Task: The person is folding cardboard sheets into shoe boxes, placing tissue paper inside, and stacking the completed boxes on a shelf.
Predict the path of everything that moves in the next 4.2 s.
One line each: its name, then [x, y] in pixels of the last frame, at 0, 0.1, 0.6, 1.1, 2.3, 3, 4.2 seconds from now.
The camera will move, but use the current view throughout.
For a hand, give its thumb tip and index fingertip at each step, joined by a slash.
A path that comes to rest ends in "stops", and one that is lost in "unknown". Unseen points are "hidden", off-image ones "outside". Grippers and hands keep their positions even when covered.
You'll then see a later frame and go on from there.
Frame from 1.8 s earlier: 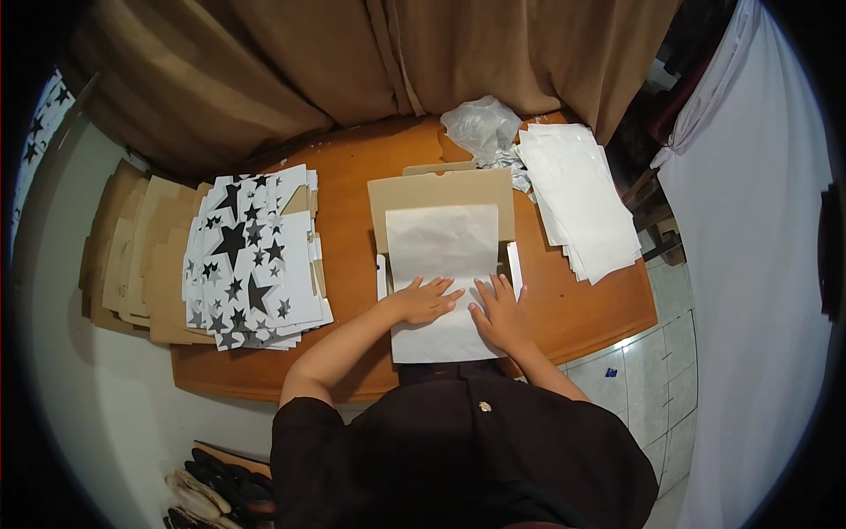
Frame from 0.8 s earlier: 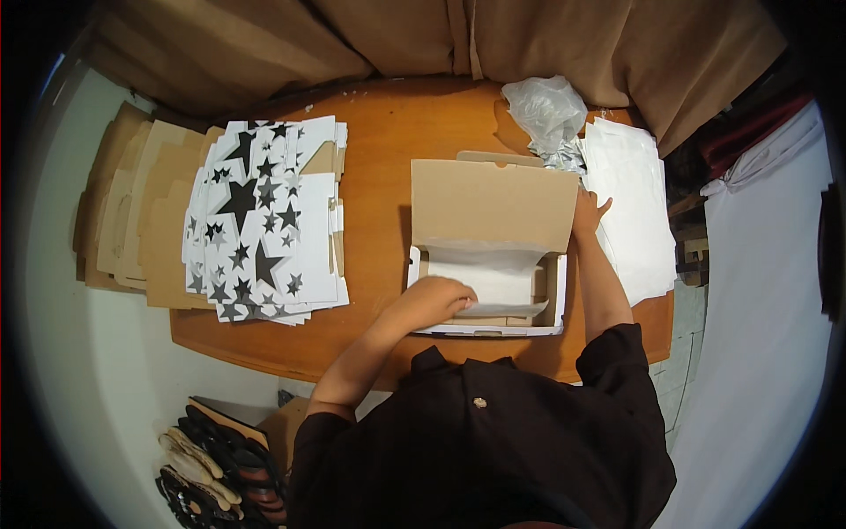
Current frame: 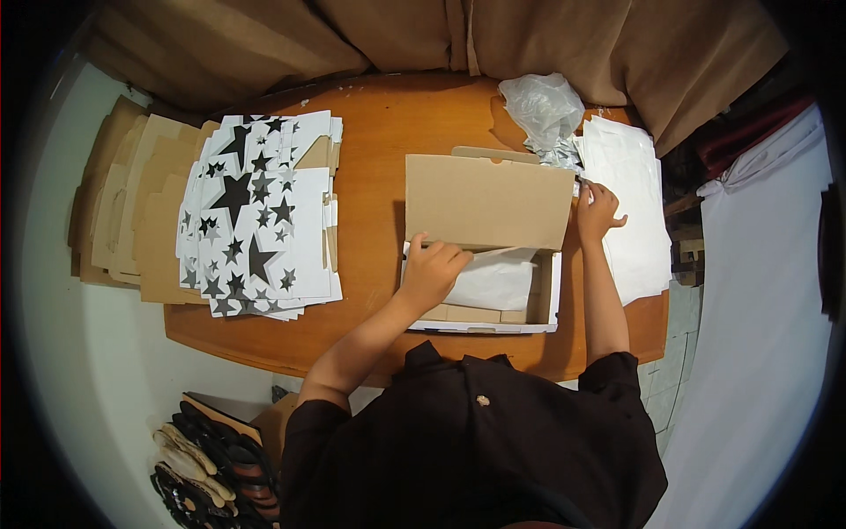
star-patterned shoe box: [484, 257] [484, 257] [484, 257] [484, 257] [481, 247] [486, 239] [485, 247]
small silica gel packet: [580, 183] [587, 191] [482, 272] hidden [483, 275] stops
left hand: [456, 264]/[470, 251] [455, 277]/[468, 273] [456, 246]/[462, 237] [456, 268]/[463, 263] [455, 295]/[479, 255] [445, 246]/[443, 246] [436, 245]/[435, 225]
right hand: [586, 190]/[585, 185] [594, 194]/[593, 188] [483, 305]/[481, 302] [475, 305]/[473, 295] [511, 262]/[517, 256] [532, 248]/[535, 254] [520, 267]/[521, 251]

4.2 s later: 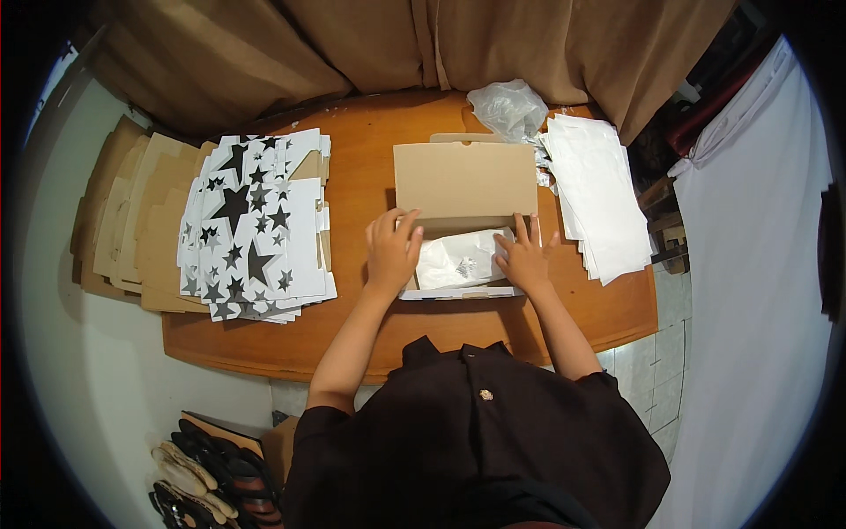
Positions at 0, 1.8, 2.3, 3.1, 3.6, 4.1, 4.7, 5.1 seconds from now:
star-patterned shoe box: [465, 231] [473, 257] stops
left hand: [421, 231]/[418, 214] [452, 311]/[455, 294] [434, 288]/[431, 275] [433, 293]/[432, 283] [436, 288]/[435, 281] [437, 289]/[435, 282] [460, 290]/[458, 275] [467, 289]/[470, 277]
right hand: [502, 252]/[501, 238] [506, 292]/[524, 275] [507, 293]/[523, 277] [507, 298]/[506, 290] [511, 289]/[508, 280] [483, 299]/[481, 289] [483, 294]/[480, 285] [481, 287]/[485, 280]

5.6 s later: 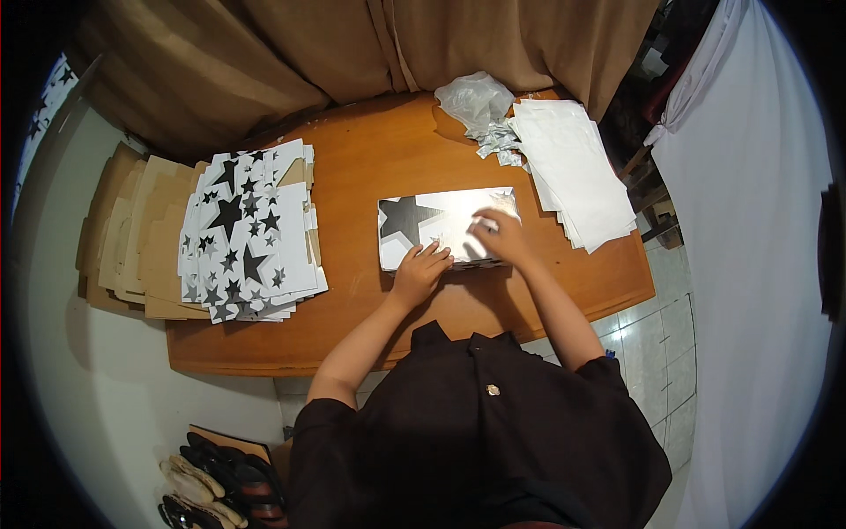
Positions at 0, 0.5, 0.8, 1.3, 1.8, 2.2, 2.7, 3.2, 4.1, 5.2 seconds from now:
star-patterned shoe box: [449, 229] [446, 238] [439, 250] [406, 266] [164, 365] hidden hidden hidden hidden hidden
left hand: [444, 266]/[448, 259] [427, 274]/[430, 269] [412, 282]/[405, 267] [394, 320]/[367, 291] [227, 455]/[178, 429] unknown
right hand: [472, 234]/[474, 220] [492, 227]/[502, 212] [485, 263]/[501, 258] [445, 324]/[452, 292] [286, 417]/[248, 346] outside/[119, 486] unknown

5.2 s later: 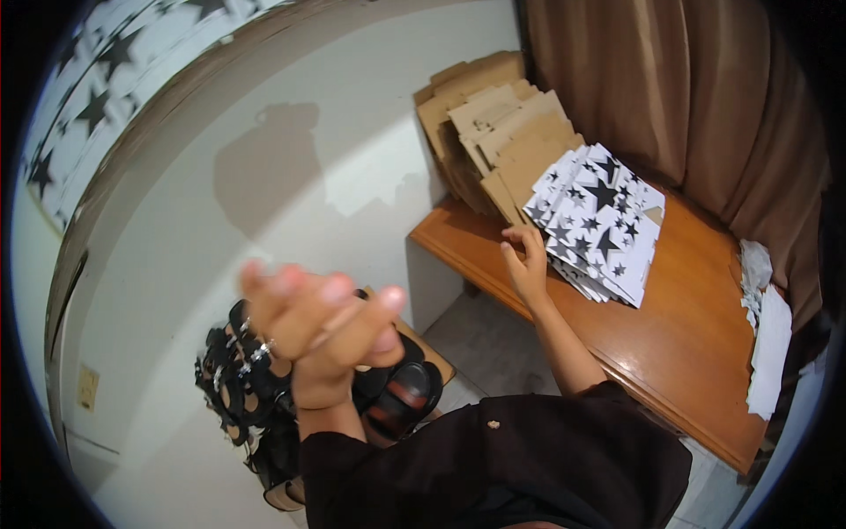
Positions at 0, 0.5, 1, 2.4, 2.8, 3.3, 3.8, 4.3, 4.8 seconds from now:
star-patterned foldable cardboard shoe box: [608, 225] [611, 217] [614, 220] [716, 346] [707, 344] [703, 354] [694, 354] [684, 355] [695, 341]
left hand: [373, 325]/[374, 285] [580, 287]/[588, 270] [593, 301]/[608, 279] [717, 265]/[711, 250] [679, 249]/[671, 259] [671, 281]/[662, 293] [662, 267]/[655, 280] [665, 290]/[657, 302] [667, 284]/[661, 302]
right hand: [507, 245]/[508, 235] [602, 299]/[622, 270] [604, 306]/[620, 281] [729, 371]/[716, 369] [740, 355]/[726, 356] [744, 354]/[733, 350] [734, 369]/[725, 370] [721, 363]/[715, 365] [729, 363]/[722, 352]

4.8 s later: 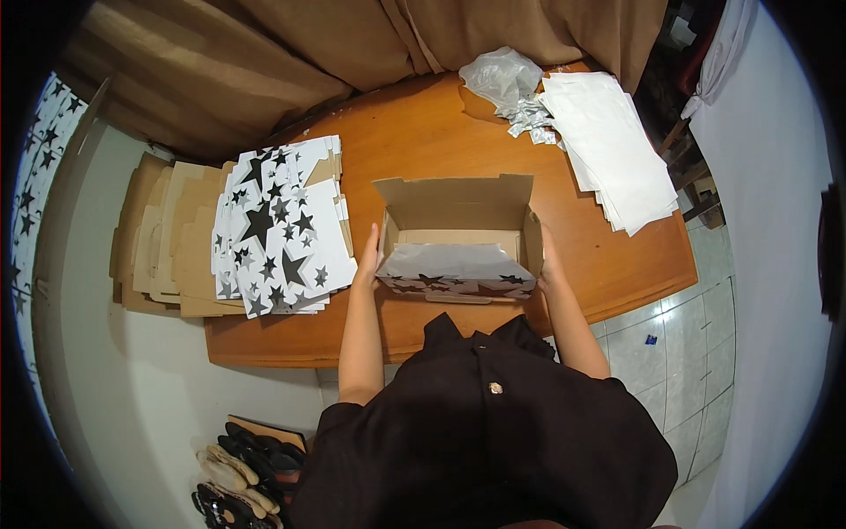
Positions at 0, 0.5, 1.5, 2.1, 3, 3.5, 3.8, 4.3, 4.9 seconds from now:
star-patterned foldable cardboard shoe box: [459, 243] [458, 244] [449, 263] [453, 262] [467, 260] [466, 262] [466, 259] stops
left hand: [371, 224]/[397, 230] [347, 215]/[353, 209] [433, 285]/[431, 238] [416, 265]/[422, 235] [444, 271]/[441, 247] [445, 275]/[443, 248] [425, 269]/[428, 246] [399, 257]/[367, 226] [419, 263]/[386, 235]
right hand: [536, 221]/[521, 212] [547, 232]/[555, 207] [559, 244]/[551, 248] [560, 276]/[560, 252] [565, 232]/[560, 230] [519, 262]/[527, 217] [523, 254]/[533, 218] [513, 290]/[518, 295] [512, 273]/[536, 241]

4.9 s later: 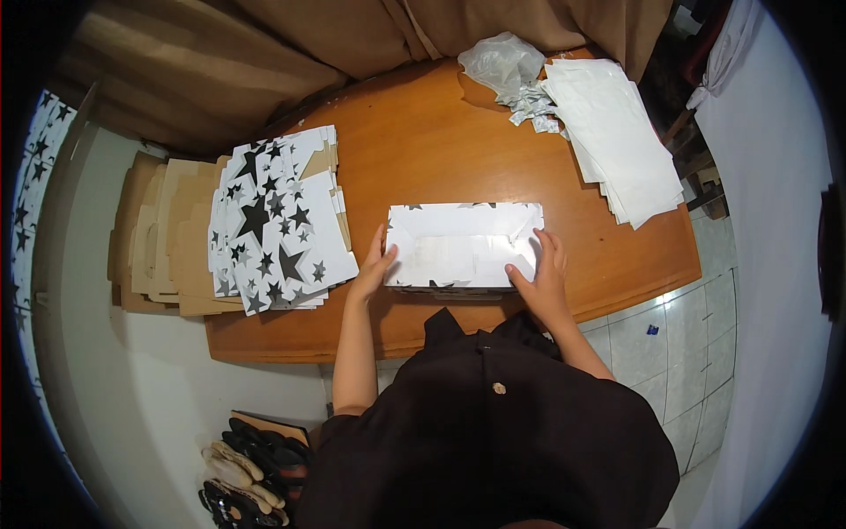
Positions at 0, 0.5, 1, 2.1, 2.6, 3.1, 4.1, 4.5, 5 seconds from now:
star-patterned foldable cardboard shoe box: [465, 247] [466, 248] [465, 245] [502, 203] [511, 234] [509, 220] [468, 207] [471, 202] [469, 195]
left hand: [416, 257]/[383, 228] [422, 261]/[395, 229] [421, 258]/[392, 227] [542, 297]/[544, 292] [525, 289]/[526, 268] [511, 291]/[522, 263] [401, 241]/[395, 215] [434, 278]/[436, 271] [435, 275]/[436, 267]
right hand: [512, 268]/[538, 234] [508, 269]/[514, 249] [509, 271]/[513, 259] [618, 224]/[607, 190] [588, 256]/[612, 219] [567, 211]/[592, 182] [538, 229]/[536, 215] [515, 279]/[516, 262] [517, 263]/[519, 250]

